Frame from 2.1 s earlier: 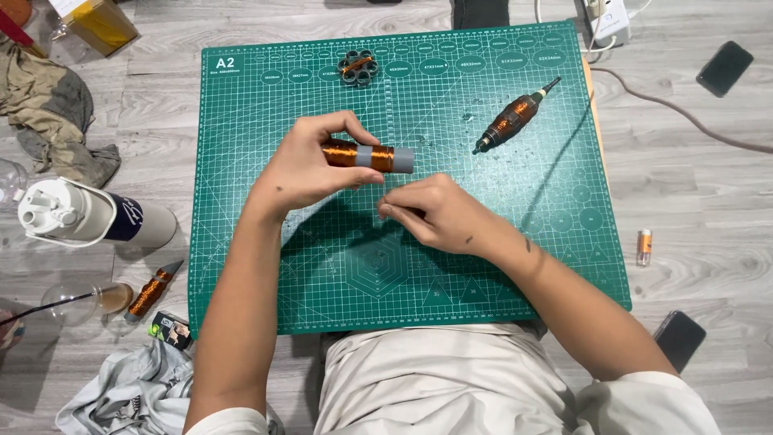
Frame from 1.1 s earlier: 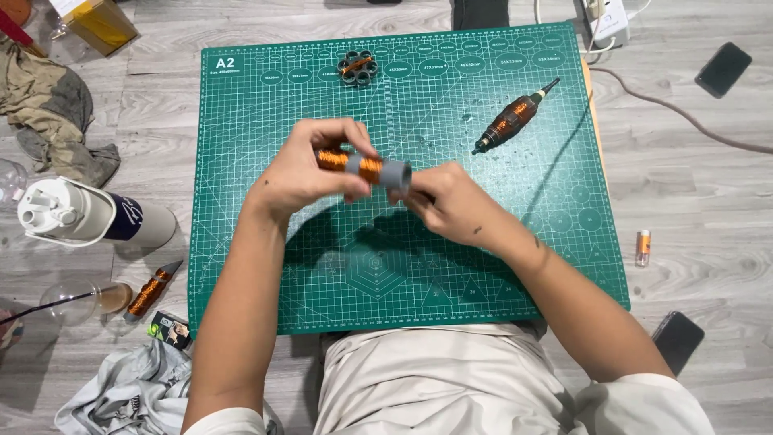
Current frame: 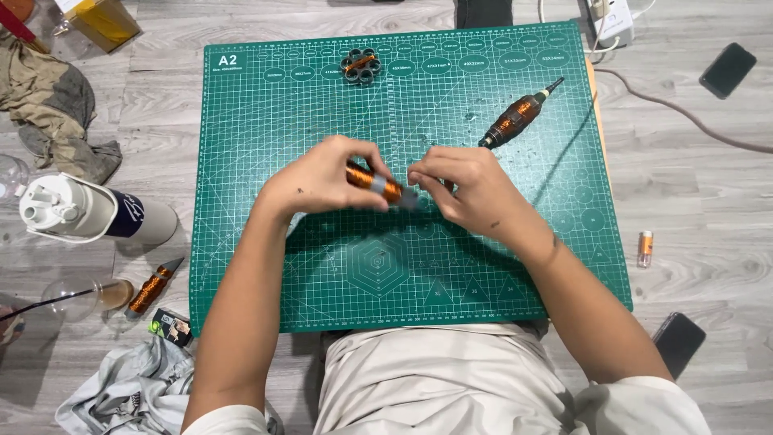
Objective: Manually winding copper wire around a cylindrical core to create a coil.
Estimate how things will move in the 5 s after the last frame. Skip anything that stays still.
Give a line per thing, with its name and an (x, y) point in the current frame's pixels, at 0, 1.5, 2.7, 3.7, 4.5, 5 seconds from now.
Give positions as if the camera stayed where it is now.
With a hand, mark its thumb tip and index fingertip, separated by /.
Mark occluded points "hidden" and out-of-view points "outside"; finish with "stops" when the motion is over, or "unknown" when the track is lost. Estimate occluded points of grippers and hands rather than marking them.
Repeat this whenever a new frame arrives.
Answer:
grey tube wound with copper wire: (377, 185) (382, 149) (345, 107) (395, 132) (75, 79) (61, 112)
left hand: (384, 211)/(389, 181) (400, 163)/(402, 134) (349, 103)/(362, 75) (408, 135)/(411, 103) (43, 49)/(53, 52) (55, 98)/(55, 76)
right hand: (416, 171)/(409, 184) (407, 177)/(406, 185) (430, 138)/(416, 129) (427, 141)/(427, 137) (520, 90)/(501, 99) (519, 186)/(505, 187)

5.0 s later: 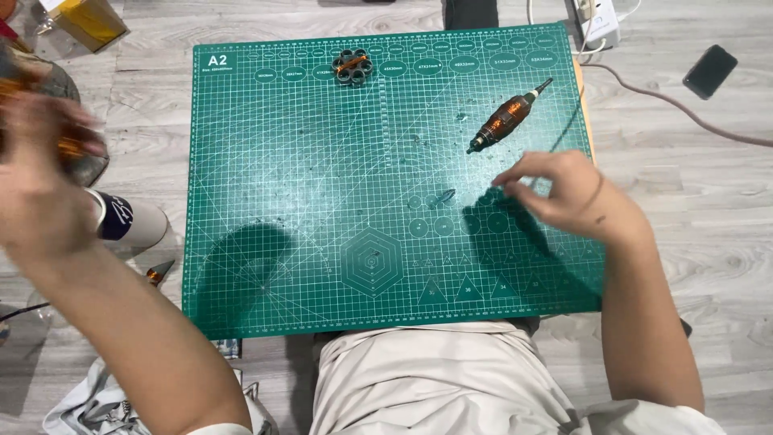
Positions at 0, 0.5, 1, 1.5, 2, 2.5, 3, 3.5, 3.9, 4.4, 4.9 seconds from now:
grey tube wound with copper wire: (42, 115) (329, 153) (368, 145) (376, 129) (375, 131) (373, 137) (383, 138) (383, 148) (375, 143) stops
left hand: (37, 100)/(36, 78) (352, 173)/(356, 123) (377, 159)/(384, 121) (393, 146)/(399, 107) (389, 147)/(395, 116) (390, 154)/(393, 137) (396, 150)/(403, 141) (405, 162)/(405, 156) (401, 148)/(404, 145) (403, 155)/(400, 158) (396, 156)/(399, 157)
right hand: (508, 186)/(494, 187) (455, 183)/(433, 121) (396, 180)/(383, 190) (411, 151)/(395, 151) (404, 146)/(397, 144) (405, 156)/(397, 154) (414, 145)/(408, 145) (414, 151)/(409, 150) (415, 152)/(410, 151) (413, 166)/(416, 168) (411, 171)/(400, 166)

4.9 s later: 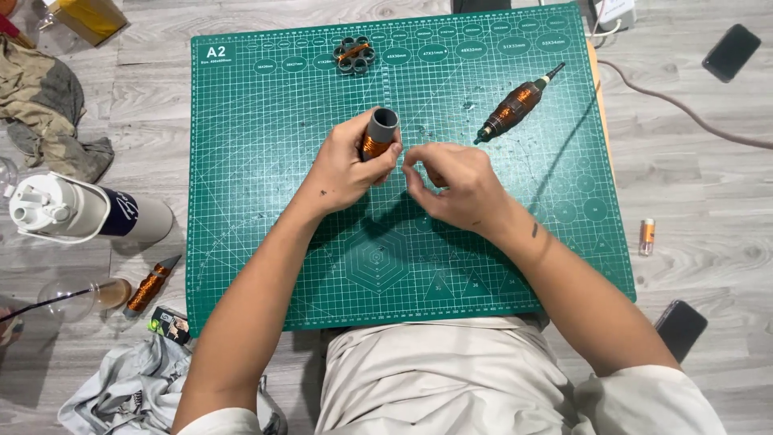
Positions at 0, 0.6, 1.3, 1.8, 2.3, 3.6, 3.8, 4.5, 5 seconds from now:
grey tube wound with copper wire: (377, 138) (373, 135) (375, 128) (392, 143) (370, 126) (395, 167) (394, 144) (379, 135) (364, 123)
left hand: (398, 147)/(401, 148) (400, 147)/(395, 151) (389, 138)/(392, 140) (408, 152)/(407, 158) (387, 136)/(383, 138) (404, 187)/(406, 151) (403, 167)/(407, 142) (397, 150)/(398, 150) (391, 128)/(390, 127)
right hand: (414, 163)/(403, 158) (407, 174)/(403, 173) (419, 153)/(415, 143) (417, 155)/(420, 134) (417, 153)/(405, 127) (422, 139)/(413, 143) (423, 140)/(415, 145) (415, 148)/(403, 163) (417, 146)/(414, 142)

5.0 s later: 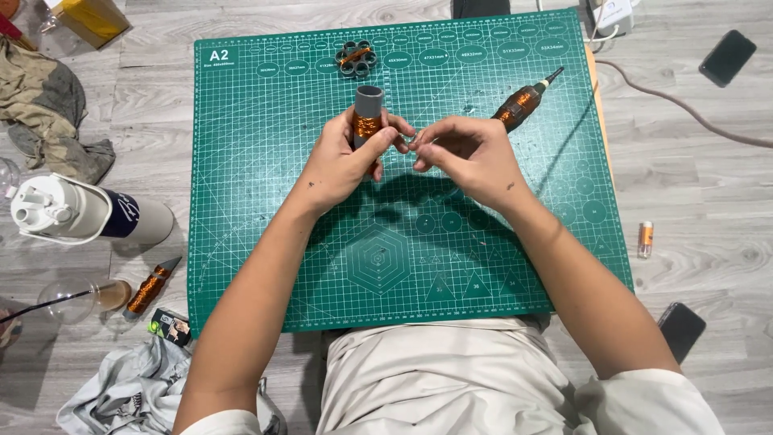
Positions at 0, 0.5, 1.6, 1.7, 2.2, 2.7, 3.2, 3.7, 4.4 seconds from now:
grey tube wound with copper wire: (367, 126) (362, 127) (363, 126) (361, 126) (364, 126) (373, 128) (383, 135) (392, 147) (392, 152)
left hand: (393, 131)/(393, 130) (393, 124)/(388, 123) (393, 125)/(391, 124) (393, 123)/(390, 122) (392, 125)/(389, 127) (399, 134)/(397, 135) (404, 146)/(404, 146) (412, 160)/(414, 161) (412, 166)/(412, 164)
right hand: (419, 149)/(416, 145) (428, 134)/(429, 125) (418, 160)/(403, 138) (418, 161)/(402, 141) (410, 169)/(410, 153) (437, 126)/(432, 146) (446, 125)/(428, 117) (441, 127)/(452, 124) (454, 137)/(436, 108)

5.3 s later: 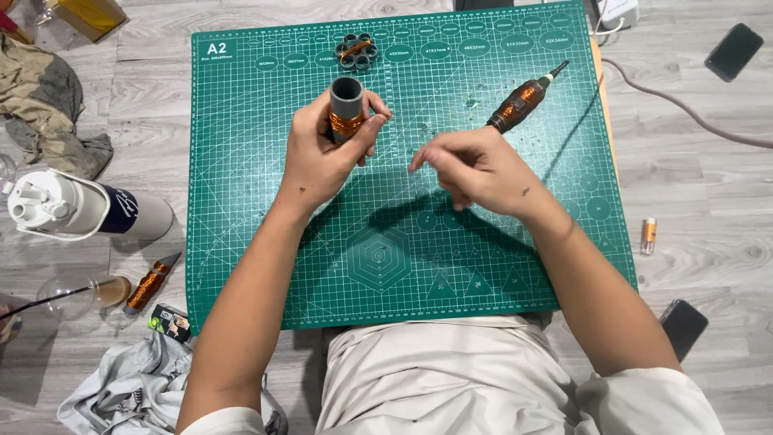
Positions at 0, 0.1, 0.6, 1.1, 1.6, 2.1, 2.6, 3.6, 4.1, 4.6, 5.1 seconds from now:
grey tube wound with copper wire: (345, 117) (354, 122) (375, 140) (365, 126) (359, 125) (363, 125) (370, 127) (358, 123) (339, 121) (298, 96) (246, 78)
left hand: (386, 118)/(373, 123) (390, 119)/(377, 127) (408, 134)/(399, 141) (399, 129)/(387, 135) (396, 137)/(384, 139) (397, 136)/(385, 137) (396, 144)/(390, 139) (379, 142)/(375, 140) (369, 150)/(362, 144) (341, 113)/(325, 108) (286, 79)/(270, 86)
right hand: (434, 153)/(412, 167) (427, 170)/(408, 179) (419, 166)/(396, 166) (416, 149)/(408, 144) (424, 150)/(415, 148) (420, 157)/(413, 155) (411, 169)/(408, 171) (429, 140)/(420, 142) (428, 139)/(420, 140) (423, 152)/(415, 152) (425, 178)/(424, 183)

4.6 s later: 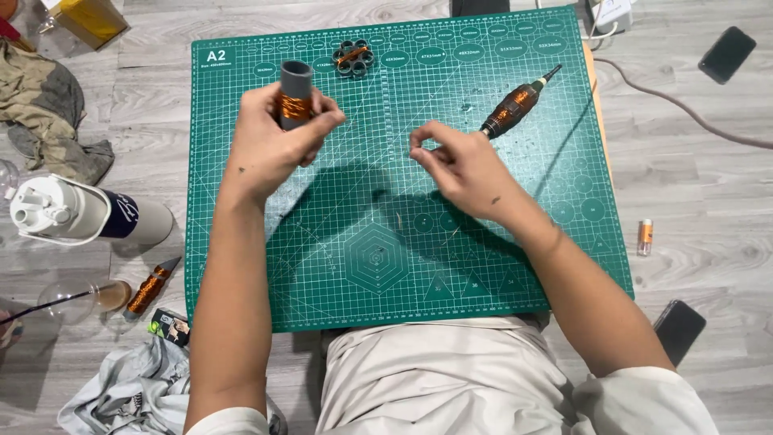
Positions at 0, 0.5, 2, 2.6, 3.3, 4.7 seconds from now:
grey tube wound with copper wire: (295, 101) (244, 85) (123, 106) (391, 143) (367, 136) (351, 142)
left hand: (337, 118)/(321, 113) (283, 85)/(268, 92) (190, 121)/(178, 127) (404, 173)/(392, 169) (370, 159)/(360, 124) (357, 162)/(349, 135)
right hand: (418, 155)/(411, 156) (420, 181)/(419, 186) (473, 250)/(460, 252) (418, 190)/(393, 178) (411, 181)/(400, 193) (386, 200)/(383, 216)

